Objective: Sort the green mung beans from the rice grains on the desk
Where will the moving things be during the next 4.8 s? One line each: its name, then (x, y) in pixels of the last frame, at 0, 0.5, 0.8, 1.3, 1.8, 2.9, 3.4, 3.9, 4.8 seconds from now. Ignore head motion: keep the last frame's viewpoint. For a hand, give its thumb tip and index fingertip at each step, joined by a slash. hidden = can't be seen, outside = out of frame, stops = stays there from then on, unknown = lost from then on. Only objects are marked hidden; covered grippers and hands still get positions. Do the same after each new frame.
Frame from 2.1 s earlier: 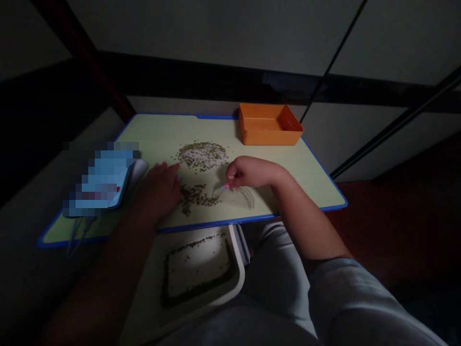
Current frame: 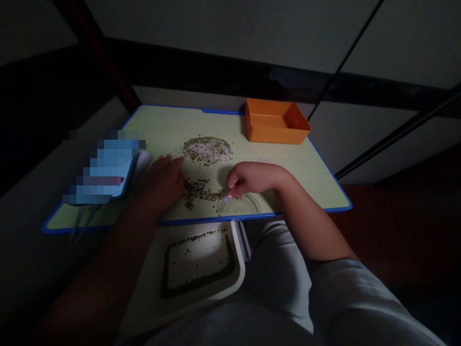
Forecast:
clear plastic protractor: (238, 204) (237, 202) (235, 205) (234, 202) (236, 201) (235, 200) (241, 193) (246, 188) (249, 181)
right hand: (224, 201)/(240, 199) (224, 195)/(238, 195) (222, 200)/(237, 199) (220, 198)/(237, 196) (223, 194)/(239, 195) (224, 191)/(237, 195) (232, 185)/(244, 191) (242, 178)/(250, 184) (246, 172)/(258, 178)

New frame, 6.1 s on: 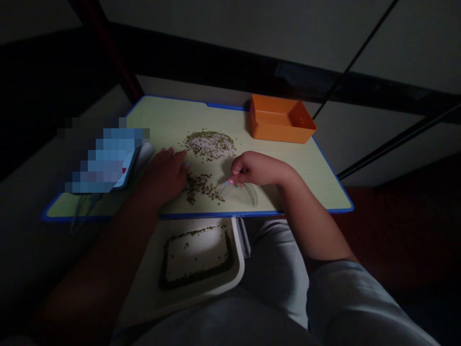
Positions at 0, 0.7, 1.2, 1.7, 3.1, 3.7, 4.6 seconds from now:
clear plastic protractor: (238, 192) (242, 191) (260, 170) (246, 183) (239, 197) (236, 199) (227, 208)
right hand: (225, 184)/(241, 186) (234, 182)/(244, 187) (257, 159)/(263, 161) (239, 174)/(250, 180) (226, 190)/(240, 193) (223, 191)/(239, 193) (211, 203)/(231, 199)

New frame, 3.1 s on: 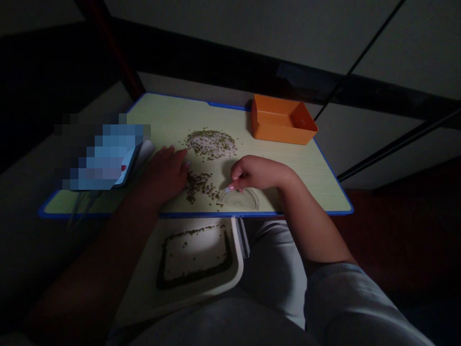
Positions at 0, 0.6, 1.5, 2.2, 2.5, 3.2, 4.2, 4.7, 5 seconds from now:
clear plastic protractor: (239, 197) (236, 199) (227, 208) (241, 197) (243, 195) (236, 197) (236, 200) (242, 196) (245, 194)
right hand: (227, 190)/(241, 193) (223, 191)/(239, 193) (211, 203)/(231, 199) (227, 192)/(242, 193) (231, 188)/(245, 190) (223, 191)/(240, 192) (224, 193)/(242, 197) (235, 189)/(249, 195) (239, 185)/(251, 192)

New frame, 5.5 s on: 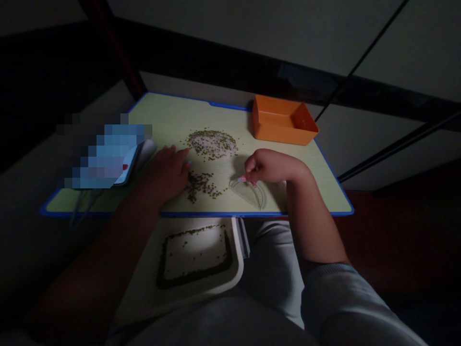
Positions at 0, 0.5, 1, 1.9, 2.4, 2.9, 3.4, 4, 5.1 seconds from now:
clear plastic protractor: (248, 189) (245, 190) (251, 178) (267, 169) (258, 161) (246, 155) (228, 163) (222, 174) (240, 177)
right hand: (241, 181)/(252, 187) (241, 181)/(250, 188) (250, 168)/(257, 173) (268, 159)/(271, 156) (256, 151)/(263, 146) (241, 145)/(247, 146) (222, 152)/(229, 155) (213, 162)/(220, 164) (229, 168)/(238, 174)

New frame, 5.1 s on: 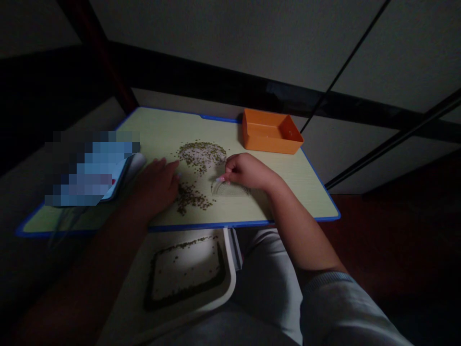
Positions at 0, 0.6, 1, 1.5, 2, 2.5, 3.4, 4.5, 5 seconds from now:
clear plastic protractor: (230, 187) (223, 177) (225, 185) (230, 190) (230, 198) (238, 195) (224, 215) (231, 205) (231, 204)
right hand: (219, 179)/(229, 185) (216, 169)/(223, 174) (216, 177)/(224, 181) (218, 184)/(233, 184) (217, 192)/(233, 189) (226, 190)/(238, 190) (214, 212)/(231, 209) (224, 199)/(238, 200) (220, 197)/(237, 199)

